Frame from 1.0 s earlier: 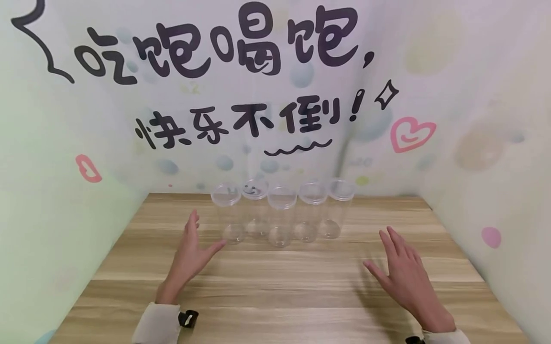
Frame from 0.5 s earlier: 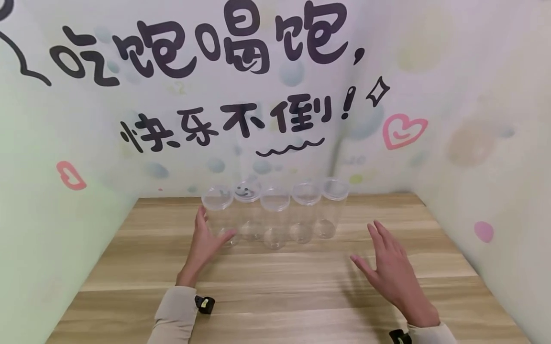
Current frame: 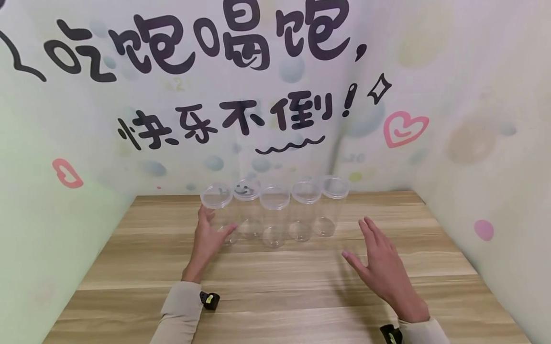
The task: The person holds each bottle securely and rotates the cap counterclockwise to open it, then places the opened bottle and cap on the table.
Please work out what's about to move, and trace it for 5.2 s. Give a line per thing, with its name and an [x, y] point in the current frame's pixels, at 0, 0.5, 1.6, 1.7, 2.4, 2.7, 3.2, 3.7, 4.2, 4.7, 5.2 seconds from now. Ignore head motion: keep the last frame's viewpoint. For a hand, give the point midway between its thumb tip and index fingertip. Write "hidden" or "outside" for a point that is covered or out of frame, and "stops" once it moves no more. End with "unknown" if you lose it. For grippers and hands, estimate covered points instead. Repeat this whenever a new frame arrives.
clear plastic jar: [221, 219] [219, 222] [236, 218] [239, 220] [266, 228] [272, 230] [278, 232] stops
clear plastic screw lid: [216, 196] [216, 197] [244, 197] [249, 199] [280, 214] [290, 219] [300, 223] stops
left hand: [221, 213] [217, 214] [238, 213] [241, 214] [263, 229] [271, 231] [279, 235] stops
right hand: [351, 237] [345, 234] [329, 220] [328, 219] [310, 220] [301, 219] [298, 223] [298, 225] [296, 226] [301, 219] [298, 224]

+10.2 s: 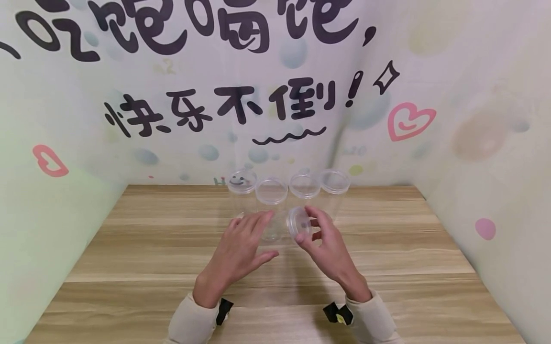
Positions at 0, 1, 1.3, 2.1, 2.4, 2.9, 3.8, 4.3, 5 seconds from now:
clear plastic jar: [274, 230] [272, 230] [273, 229] [273, 230] [273, 231] [273, 231] [274, 231] [273, 230] [250, 219]
left hand: [274, 234] [272, 233] [274, 234] [274, 234] [274, 234] [273, 234] [276, 235] [274, 233] [251, 220]

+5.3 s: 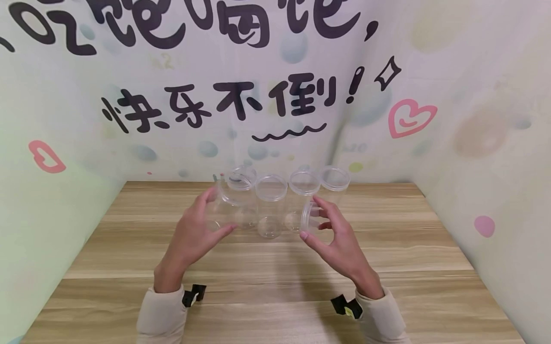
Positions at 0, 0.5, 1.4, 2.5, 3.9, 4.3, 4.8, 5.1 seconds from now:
clear plastic jar: [226, 208] [205, 202] [198, 206] [195, 203] stops
clear plastic screw lid: [307, 217] [311, 217] [314, 220] [313, 230] [303, 247] stops
left hand: [226, 208] [208, 201] [198, 208] [194, 234] [236, 195] stops
right hand: [306, 215] [310, 215] [310, 218] [308, 229] [299, 244] [299, 246] [299, 250] [300, 252]

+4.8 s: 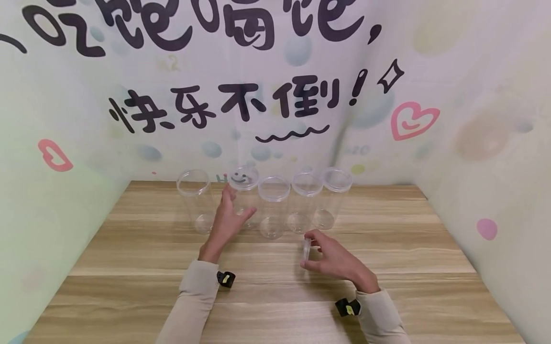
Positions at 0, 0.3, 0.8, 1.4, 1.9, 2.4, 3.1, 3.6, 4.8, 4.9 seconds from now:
clear plastic screw lid: [307, 249] [308, 251] [311, 257] [309, 261] stops
clear plastic jar: [246, 202] [241, 202] [236, 207] [236, 210] [238, 212] [243, 214] [248, 215] [268, 223] [272, 230] [272, 230]
clear plastic screw lid: [244, 178] [239, 177] [232, 180] [235, 182] [238, 184] [245, 186] [254, 191] [279, 206] [300, 222] [300, 222]
left hand: [242, 194] [238, 194] [233, 199] [236, 206] [239, 205] [242, 205] [249, 211] [267, 222] [275, 229] [275, 229]
right hand: [301, 250] [302, 252] [309, 250] [310, 256] [309, 261] [307, 262] [306, 237] [305, 215] [294, 219] [294, 219]

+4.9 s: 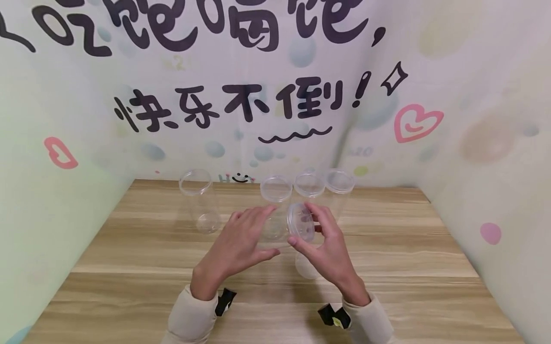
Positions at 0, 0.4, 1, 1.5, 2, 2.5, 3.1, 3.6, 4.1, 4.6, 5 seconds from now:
clear plastic screw lid: [301, 223] [300, 223] [298, 228] [295, 235] [299, 226] [309, 225] [302, 230] [297, 224] stops
right hand: [296, 220] [295, 221] [293, 225] [288, 235] [294, 223] [296, 217] [290, 222] stops

